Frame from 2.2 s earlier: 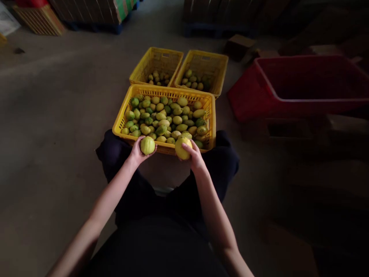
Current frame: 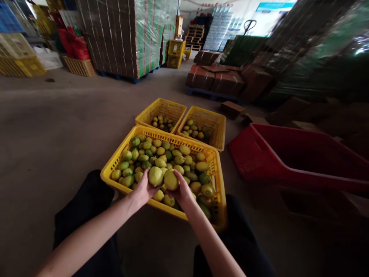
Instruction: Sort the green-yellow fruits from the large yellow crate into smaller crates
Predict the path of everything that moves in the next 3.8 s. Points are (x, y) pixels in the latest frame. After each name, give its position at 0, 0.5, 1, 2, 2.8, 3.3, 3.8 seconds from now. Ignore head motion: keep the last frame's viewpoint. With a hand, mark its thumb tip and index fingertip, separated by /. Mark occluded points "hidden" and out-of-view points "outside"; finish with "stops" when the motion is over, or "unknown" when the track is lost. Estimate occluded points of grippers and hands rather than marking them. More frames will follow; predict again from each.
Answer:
ridged yellow-green fruit: (155, 176) (152, 179) (152, 177) (146, 173) (144, 168) (150, 172) (165, 174)
large yellow fruit: (171, 180) (173, 184) (171, 182) (177, 180) (177, 183) (177, 182) (182, 179)
left hand: (150, 167)/(156, 167) (150, 166)/(156, 168) (149, 164)/(156, 167) (143, 166)/(152, 165) (140, 162)/(148, 160) (148, 161)/(152, 160) (163, 161)/(169, 163)
right hand: (172, 168)/(168, 176) (180, 170)/(172, 172) (175, 169)/(171, 171) (181, 171)/(176, 171) (181, 174)/(178, 174) (182, 169)/(178, 173) (193, 169)/(185, 172)

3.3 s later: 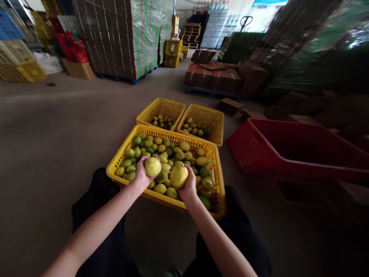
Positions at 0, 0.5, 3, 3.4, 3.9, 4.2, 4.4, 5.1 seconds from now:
ridged yellow-green fruit: (153, 167) (167, 168) hidden hidden hidden hidden hidden hidden
smooth green-yellow fruit: (184, 146) (184, 146) (184, 146) (184, 146) (186, 146) (187, 146) (184, 149) (207, 171)
left hand: (151, 157)/(155, 156) (164, 156)/(170, 158) (126, 173)/(134, 175) (130, 181)/(134, 176) (125, 177)/(125, 176) (129, 177)/(128, 176) (136, 177)/(133, 175) (133, 171)/(134, 168)
right hand: (183, 163)/(179, 167) (193, 161)/(185, 165) (214, 136)/(215, 136) (176, 164)/(178, 159) (180, 145)/(190, 145) (181, 148)/(190, 146) (179, 152)/(184, 146) (214, 161)/(203, 159)

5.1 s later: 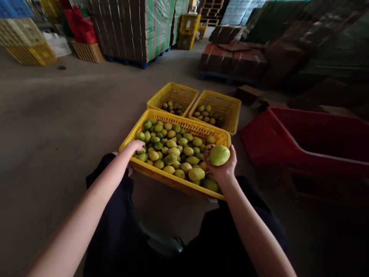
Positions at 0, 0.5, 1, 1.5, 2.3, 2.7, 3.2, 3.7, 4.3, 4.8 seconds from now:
smooth green-yellow fruit: (219, 155) (216, 157) (206, 152) (194, 159) (201, 158) (197, 158) (196, 158) (192, 158) (189, 154) (193, 147)
bumpy green and pale yellow fruit: hidden hidden (148, 137) (186, 143) (170, 145) (172, 150) (172, 157) (166, 156) (168, 143) (175, 140)
left hand: (144, 153)/(144, 150) (154, 150)/(151, 148) (149, 145)/(148, 137) (185, 149)/(183, 139) (173, 131)/(175, 138) (178, 134)/(178, 145) (181, 145)/(179, 151) (171, 146)/(171, 149) (167, 133)/(172, 139) (178, 134)/(176, 132)
right hand: (228, 146)/(216, 143) (222, 148)/(216, 147) (211, 144)/(206, 143) (198, 144)/(193, 148) (207, 145)/(199, 149) (203, 146)/(196, 150) (201, 146)/(195, 149) (196, 144)/(191, 148) (192, 146)/(185, 152) (194, 145)/(193, 143)

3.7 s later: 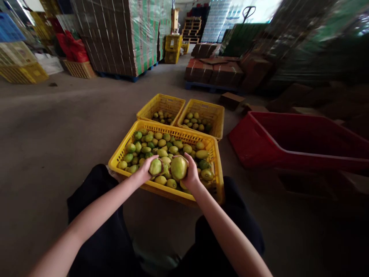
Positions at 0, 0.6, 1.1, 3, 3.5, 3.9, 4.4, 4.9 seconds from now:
smooth green-yellow fruit: (179, 167) (177, 163) (178, 156) (175, 165) (183, 152) (178, 153) stops
bumpy green and pale yellow fruit: (155, 166) (155, 154) (161, 150) (161, 160) (165, 151) (162, 149) stops
left hand: (159, 156)/(160, 159) (154, 144)/(159, 149) (163, 145)/(162, 142) (161, 151)/(165, 159) (165, 159)/(162, 144) (158, 147)/(154, 147) (161, 149)/(157, 149) (160, 148)/(159, 148)
right hand: (182, 153)/(178, 156) (180, 154)/(173, 161) (180, 154)/(179, 151) (176, 154)/(172, 158) (175, 161)/(186, 146) (181, 154)/(181, 152) stops

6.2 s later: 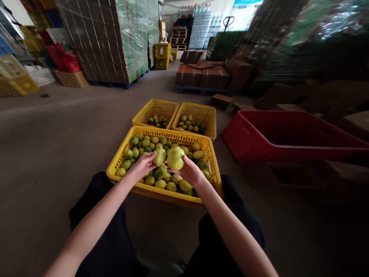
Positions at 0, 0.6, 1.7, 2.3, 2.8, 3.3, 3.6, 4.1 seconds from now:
smooth green-yellow fruit: (175, 158) (173, 157) (178, 157) (181, 163) stops
bumpy green and pale yellow fruit: (160, 156) (158, 154) (160, 159) (152, 158) (164, 157) stops
left hand: (158, 152)/(158, 154) (156, 149)/(159, 151) (164, 159)/(163, 154) (152, 149)/(159, 149) (162, 147)/(162, 145) stops
right hand: (183, 155)/(173, 154) (179, 156)/(173, 156) (171, 165)/(179, 148) (185, 154)/(177, 153) (186, 153)/(183, 154) stops

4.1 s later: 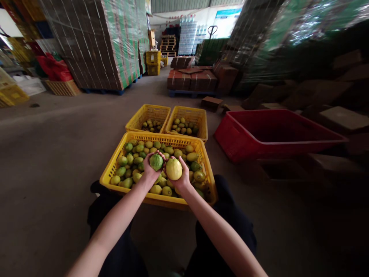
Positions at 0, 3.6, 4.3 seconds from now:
left hand: (155, 153)/(155, 151) (131, 197)/(131, 195) (132, 190)/(131, 188)
right hand: (176, 155)/(173, 157) (167, 159)/(168, 152) (177, 157)/(176, 156)

